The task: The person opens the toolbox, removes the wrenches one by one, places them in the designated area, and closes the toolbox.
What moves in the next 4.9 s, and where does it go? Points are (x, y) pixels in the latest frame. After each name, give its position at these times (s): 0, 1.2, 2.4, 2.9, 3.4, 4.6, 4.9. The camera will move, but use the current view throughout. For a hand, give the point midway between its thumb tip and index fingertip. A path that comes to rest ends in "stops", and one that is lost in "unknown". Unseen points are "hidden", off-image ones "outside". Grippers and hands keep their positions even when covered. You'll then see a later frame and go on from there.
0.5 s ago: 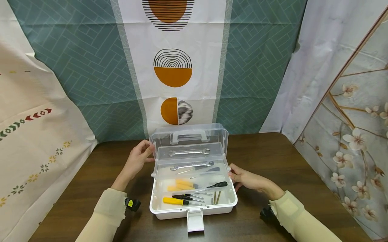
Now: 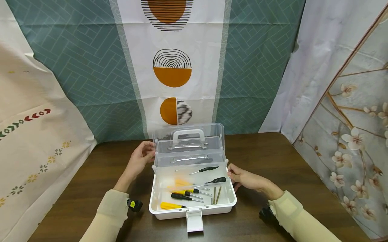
left hand: (152, 149) (156, 154) (157, 157) (157, 157) (156, 157) (161, 130) (168, 131)

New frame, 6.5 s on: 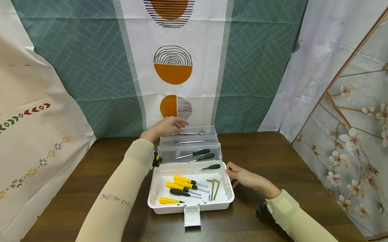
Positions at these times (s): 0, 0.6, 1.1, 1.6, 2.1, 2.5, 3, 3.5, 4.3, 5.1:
silver open-ended wrench: (189, 133) (189, 133) (189, 133) (190, 134) (189, 130) (189, 130) (187, 125) (172, 124) (155, 127) (138, 136)
left hand: (183, 128) (184, 131) (186, 133) (186, 134) (187, 131) (187, 130) (182, 125) (166, 126) (150, 129) (133, 138)

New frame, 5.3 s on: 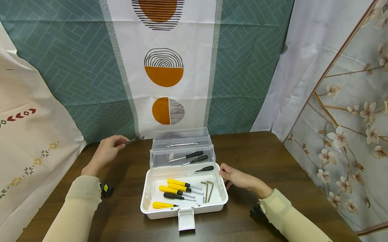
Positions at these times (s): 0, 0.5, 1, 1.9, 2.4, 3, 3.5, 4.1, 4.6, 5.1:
silver open-ended wrench: (129, 141) (128, 149) (127, 159) (130, 163) (127, 166) stops
left hand: (124, 144) (123, 151) (121, 161) (123, 165) (130, 156) (137, 150) (146, 140) (166, 135) (176, 138) (181, 141)

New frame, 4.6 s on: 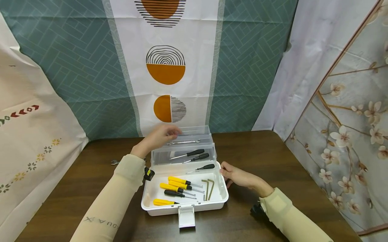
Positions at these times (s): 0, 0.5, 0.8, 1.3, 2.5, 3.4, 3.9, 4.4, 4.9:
silver open-ended wrench: (184, 142) (184, 142) (184, 142) (185, 142) (184, 140) (169, 134) (153, 134) (141, 137) (131, 145)
left hand: (177, 136) (182, 139) (183, 141) (184, 144) (183, 141) (167, 134) (155, 135) (141, 139) (131, 148)

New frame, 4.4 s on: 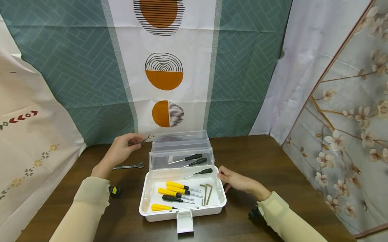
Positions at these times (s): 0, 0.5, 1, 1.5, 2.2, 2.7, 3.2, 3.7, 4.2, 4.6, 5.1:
silver open-ended wrench: (139, 142) (130, 150) (124, 166) (122, 174) (123, 177) (119, 176) stops
left hand: (140, 143) (130, 153) (124, 167) (119, 176) (123, 176) (141, 159) (145, 148) (148, 150) (150, 155) stops
right hand: (215, 177) (215, 177) (216, 177) (215, 177) (216, 177) (216, 177) (215, 177) (216, 177) (218, 170) (220, 148) (212, 146)

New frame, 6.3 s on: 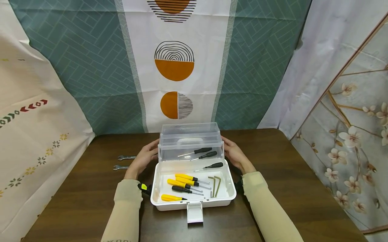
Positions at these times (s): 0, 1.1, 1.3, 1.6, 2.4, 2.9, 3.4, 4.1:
left hand: (159, 143) (156, 139) (156, 139) (156, 140) (153, 139) (151, 141) (150, 144) (156, 133)
right hand: (218, 139) (220, 135) (220, 135) (221, 136) (224, 134) (226, 134) (228, 136) (228, 139)

